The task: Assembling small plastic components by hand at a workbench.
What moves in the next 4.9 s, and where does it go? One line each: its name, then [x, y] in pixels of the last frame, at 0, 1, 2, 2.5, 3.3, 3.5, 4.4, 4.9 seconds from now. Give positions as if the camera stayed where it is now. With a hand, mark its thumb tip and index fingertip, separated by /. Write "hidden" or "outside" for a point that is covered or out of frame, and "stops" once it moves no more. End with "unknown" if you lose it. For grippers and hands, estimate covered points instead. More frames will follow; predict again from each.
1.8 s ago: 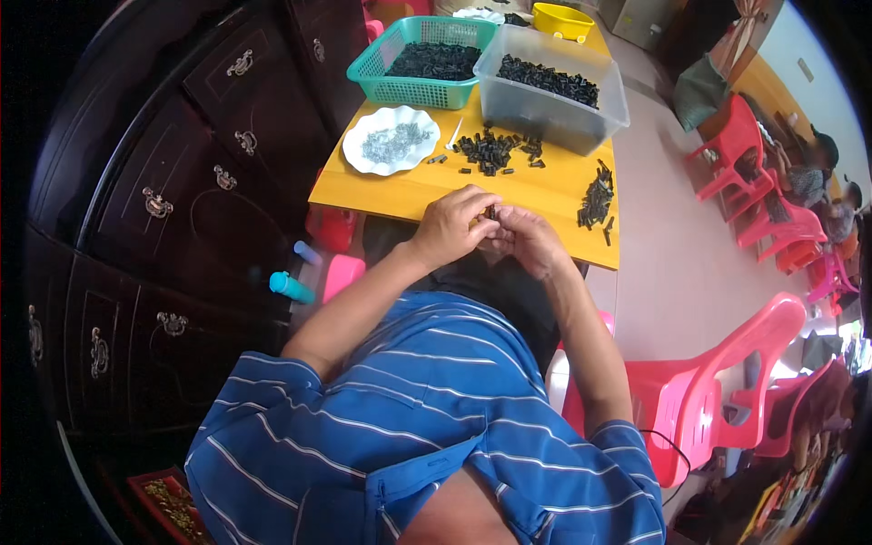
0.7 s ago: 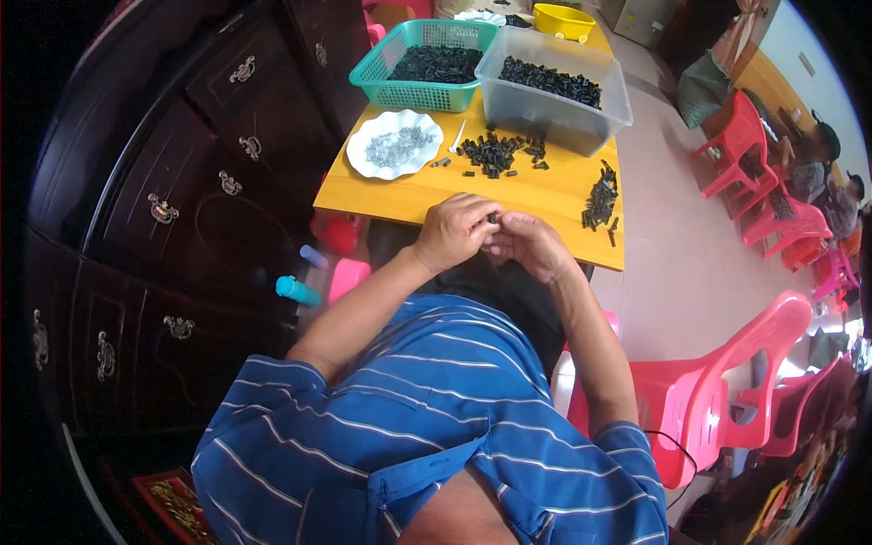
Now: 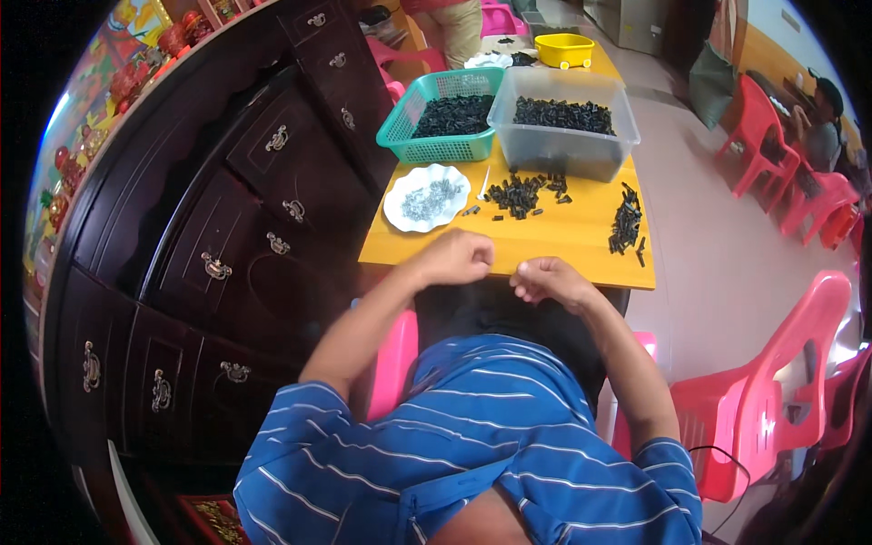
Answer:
small black plastic assembly: [516, 278] [531, 248] [557, 232] [554, 237] [548, 234] [545, 237] [542, 237] [550, 237]
left hand: [482, 263]/[484, 259] [512, 230]/[509, 227] [544, 215]/[536, 210] [545, 215]/[540, 209] [533, 230]/[533, 221] [535, 236]/[536, 227] [524, 248]/[523, 239] [526, 248]/[526, 235]
right hand: [519, 266]/[514, 282] [533, 246]/[529, 250] [564, 225]/[562, 229] [560, 227]/[557, 230] [554, 234]/[547, 231] [551, 236]/[544, 233] [547, 241]/[541, 237] [551, 240]/[548, 239]

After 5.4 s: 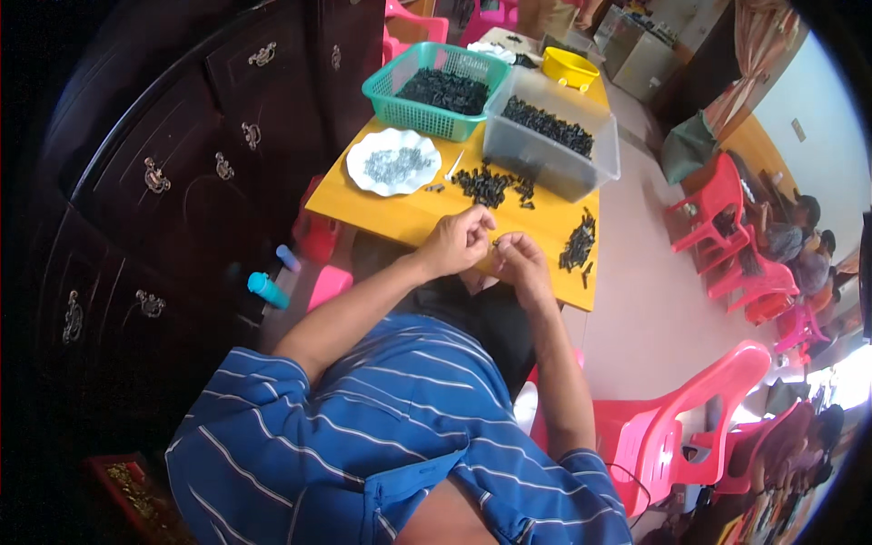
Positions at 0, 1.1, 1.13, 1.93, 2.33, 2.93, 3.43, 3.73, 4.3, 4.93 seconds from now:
left hand: [484, 240]/[488, 228] [465, 206]/[466, 195] [467, 204]/[468, 193] [466, 215]/[468, 206] [461, 226]/[460, 224] [476, 249]/[479, 246] stops
right hand: [503, 242]/[500, 243] [506, 242]/[501, 241] [505, 243]/[500, 241] [501, 242]/[497, 243] [502, 244]/[496, 245] [493, 248]/[489, 250] stops

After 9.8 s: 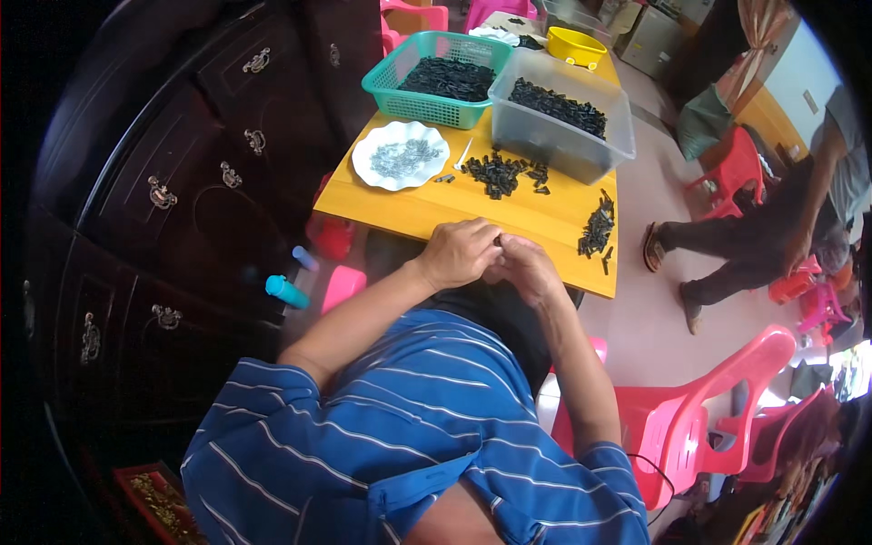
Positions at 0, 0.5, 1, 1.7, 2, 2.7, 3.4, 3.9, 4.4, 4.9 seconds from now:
short dark plastic shell: [439, 180] [439, 180] [439, 180] hidden hidden hidden [496, 239] [494, 242] hidden hidden
thin dark plastic piece: [448, 178] [448, 178] [448, 178] [448, 178] [448, 178] [448, 178] [441, 176] [454, 190] [546, 234] [578, 230]
left hand: [498, 250]/[495, 237] [499, 242]/[502, 235] [451, 95]/[457, 81] [453, 185]/[446, 179] [452, 178]/[448, 178] [496, 239]/[497, 234] [443, 195]/[437, 179] [447, 191]/[440, 190] [533, 227]/[529, 227] [527, 204]/[529, 197]
right hand: [505, 236]/[496, 245] [509, 233]/[493, 244] [493, 244]/[487, 252] [493, 244]/[487, 251] [490, 243]/[485, 250] [501, 234]/[493, 242] [503, 234]/[497, 240] [501, 238]/[494, 244] [467, 273]/[464, 281] [470, 280]/[466, 287]

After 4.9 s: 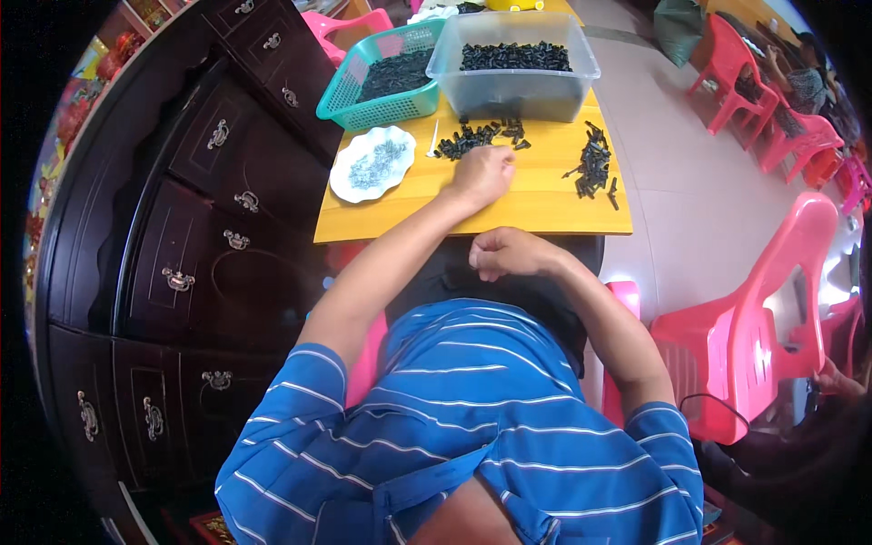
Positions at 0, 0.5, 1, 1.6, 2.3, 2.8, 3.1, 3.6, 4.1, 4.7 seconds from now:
short dark plastic shell: hidden hidden hidden [486, 229] [492, 212] stops
left hand: [512, 165]/[512, 158] [499, 137]/[496, 135] [496, 132]/[492, 131] [481, 162]/[484, 162] [517, 150]/[518, 150] [493, 184]/[487, 179] [491, 204]/[487, 199] [484, 202]/[485, 199] [480, 193]/[482, 187] [484, 202]/[486, 186]
right hand: [475, 261]/[475, 269] [474, 253]/[474, 261] [472, 251]/[472, 260] [487, 224]/[486, 230] [491, 212]/[496, 223] [501, 196]/[498, 207] [502, 201]/[497, 212] [507, 195]/[498, 205] [507, 193]/[493, 203] [503, 198]/[491, 209]

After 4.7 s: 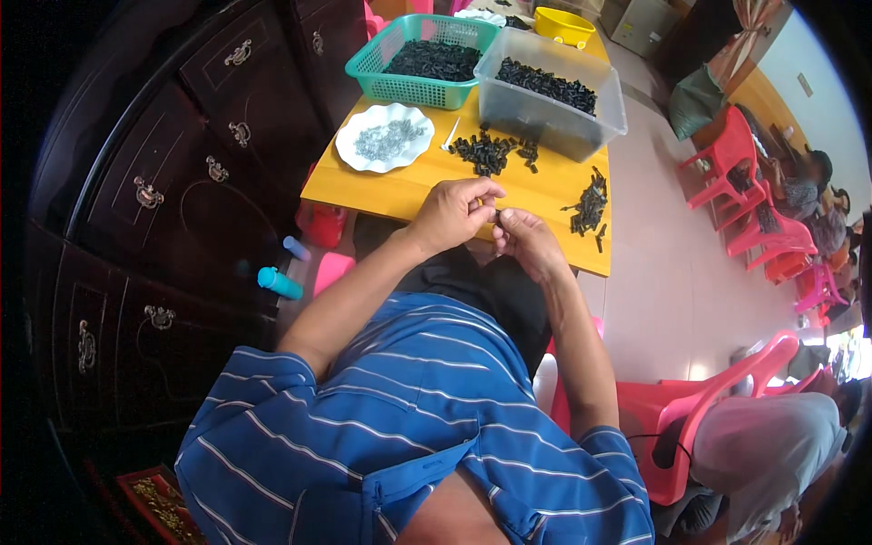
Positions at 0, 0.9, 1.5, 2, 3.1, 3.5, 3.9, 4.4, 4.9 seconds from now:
left hand: [490, 209]/[496, 195] [498, 215]/[497, 207] [496, 219]/[488, 212] [488, 201]/[486, 197] [484, 202]/[485, 197] [481, 204]/[488, 198] [487, 205]/[494, 199] [499, 213]/[506, 187] [500, 212]/[504, 197]
right hand: [506, 210]/[490, 217] [509, 209]/[497, 214] [505, 208]/[492, 213] [512, 206]/[497, 200] [500, 212]/[494, 199] [499, 215]/[492, 204] [500, 210]/[489, 210] [505, 207]/[498, 207] [512, 205]/[502, 203]

